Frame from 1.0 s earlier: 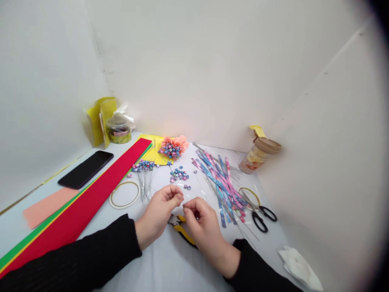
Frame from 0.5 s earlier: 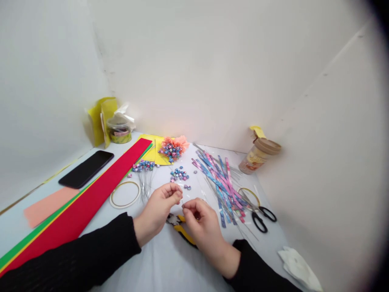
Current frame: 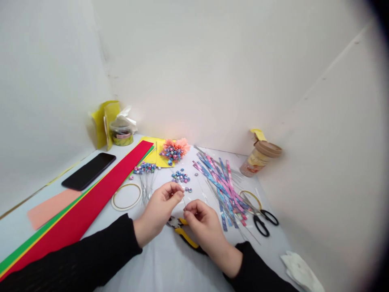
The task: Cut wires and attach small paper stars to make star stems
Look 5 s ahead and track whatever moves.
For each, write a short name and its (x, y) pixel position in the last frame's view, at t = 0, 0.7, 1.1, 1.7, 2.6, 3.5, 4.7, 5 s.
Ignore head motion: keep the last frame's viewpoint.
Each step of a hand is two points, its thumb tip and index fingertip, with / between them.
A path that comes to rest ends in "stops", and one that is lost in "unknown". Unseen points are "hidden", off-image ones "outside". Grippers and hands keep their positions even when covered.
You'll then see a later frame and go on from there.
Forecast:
yellow and black pliers: (183, 232) (183, 232) (183, 232) (183, 232) (183, 232) (181, 226) (187, 219) (185, 222)
wire stem with blue paper star: (183, 200) (176, 190) (151, 179) (144, 183) hidden hidden hidden hidden
thin silver wire: hidden hidden hidden hidden (206, 200) (141, 225) (156, 204) (157, 206)
left hand: (184, 191)/(182, 191) (173, 177)/(179, 180) (166, 168)/(163, 164) (139, 178)/(137, 175) (165, 207)/(165, 208) (159, 194)/(160, 195) (152, 206)/(157, 207) (154, 210)/(160, 212)
right hand: (186, 213)/(185, 215) (189, 214)/(187, 219) (185, 209)/(182, 207) (184, 212)/(180, 211) (209, 203)/(207, 206) (188, 235)/(185, 227) (190, 231)/(179, 214) (190, 233)/(178, 216)

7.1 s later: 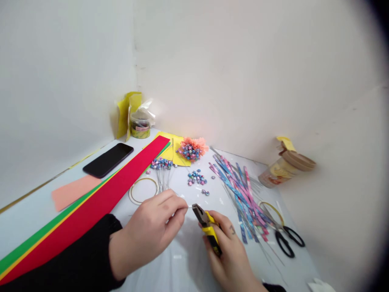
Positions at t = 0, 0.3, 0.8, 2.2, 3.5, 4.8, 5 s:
yellow and black pliers: (207, 227) (208, 227) (206, 231) (227, 225) (220, 235) (221, 239) (222, 237)
thin silver wire: (185, 206) (186, 206) (186, 206) (184, 211) (187, 218) (188, 223) (189, 223)
left hand: (182, 210)/(187, 214) (182, 209)/(187, 213) (180, 209)/(188, 214) (176, 213)/(183, 217) (174, 219)/(186, 221) stops
right hand: (213, 238)/(201, 224) (213, 238)/(200, 225) (201, 245)/(196, 251) (227, 233)/(218, 217) (226, 240)/(213, 228) (223, 242)/(213, 233) (223, 240)/(213, 231)

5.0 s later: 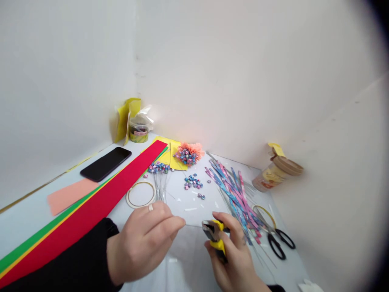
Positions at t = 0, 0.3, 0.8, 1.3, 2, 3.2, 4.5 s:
yellow and black pliers: (216, 238) (218, 239) (217, 238) (216, 240) (214, 218) (197, 243) (197, 243)
thin silver wire: (185, 224) (184, 221) (185, 223) (186, 225) (182, 212) (194, 228) (207, 220)
left hand: (170, 222)/(183, 223) (169, 220)/(181, 219) (169, 222)/(183, 221) (169, 224)/(183, 224) (171, 213)/(180, 214) (188, 222)/(188, 230) (198, 216)/(196, 208)
right hand: (217, 242)/(208, 233) (218, 243)/(209, 233) (218, 242)/(209, 234) (216, 243)/(205, 235) (208, 235)/(203, 228) (206, 224)/(199, 223) (215, 228)/(206, 222)

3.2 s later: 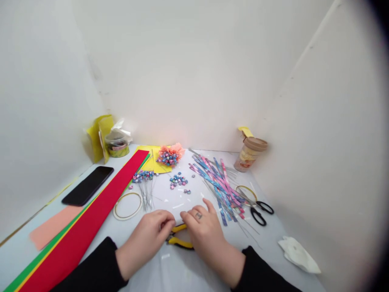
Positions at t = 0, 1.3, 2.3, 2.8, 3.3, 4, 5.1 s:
thin silver wire: (179, 223) (186, 212) (186, 219) stops
small lilac paper star: hidden (175, 208) (178, 217) (179, 219) stops
left hand: (171, 220)/(174, 227) (178, 211)/(177, 205) (181, 217)/(182, 214) (179, 220)/(179, 208) (180, 219)/(176, 210) (181, 218)/(182, 216) (181, 218)/(180, 217)
right hand: (190, 217)/(183, 217) (194, 217)/(185, 215) (193, 219)/(185, 217) (192, 219)/(186, 222) (192, 222)/(186, 223) (193, 223)/(187, 226) (187, 222)/(184, 227)

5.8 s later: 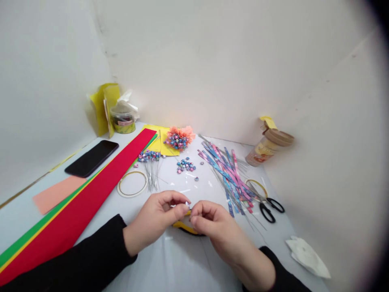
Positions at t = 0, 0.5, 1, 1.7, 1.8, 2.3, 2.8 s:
thin silver wire: (191, 214) (195, 226) (193, 217) (186, 209) (189, 213) stops
left hand: (191, 207)/(189, 204) (193, 210)/(192, 208) (193, 211)/(192, 209) (175, 188)/(174, 197) (175, 191)/(177, 193) (180, 204)/(184, 209) (181, 209)/(187, 215)
right hand: (191, 219)/(195, 222) (195, 220)/(197, 230) (192, 217)/(194, 223) (191, 218)/(193, 225) (192, 216)/(194, 223) (198, 212)/(193, 216) (197, 214)/(190, 219)

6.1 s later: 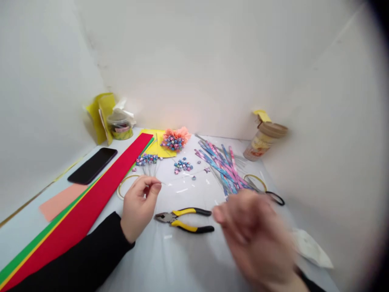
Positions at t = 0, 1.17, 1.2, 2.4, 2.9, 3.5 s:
thin silver wire: (179, 178) (196, 196) (196, 196) (195, 198) (186, 199) (188, 197)
small lilac paper star: (207, 170) (218, 180) (218, 180) (214, 179) (214, 174) (215, 179)
left hand: (157, 183)/(159, 185) (183, 204)/(180, 213) (182, 204)/(180, 213) (188, 211)/(180, 217) (183, 202)/(177, 211) (179, 200)/(180, 210)
right hand: (228, 204)/(219, 206) (186, 202)/(185, 206) (186, 202)/(185, 206) (207, 181)/(209, 191) (190, 194)/(192, 193) (183, 194)/(185, 197)

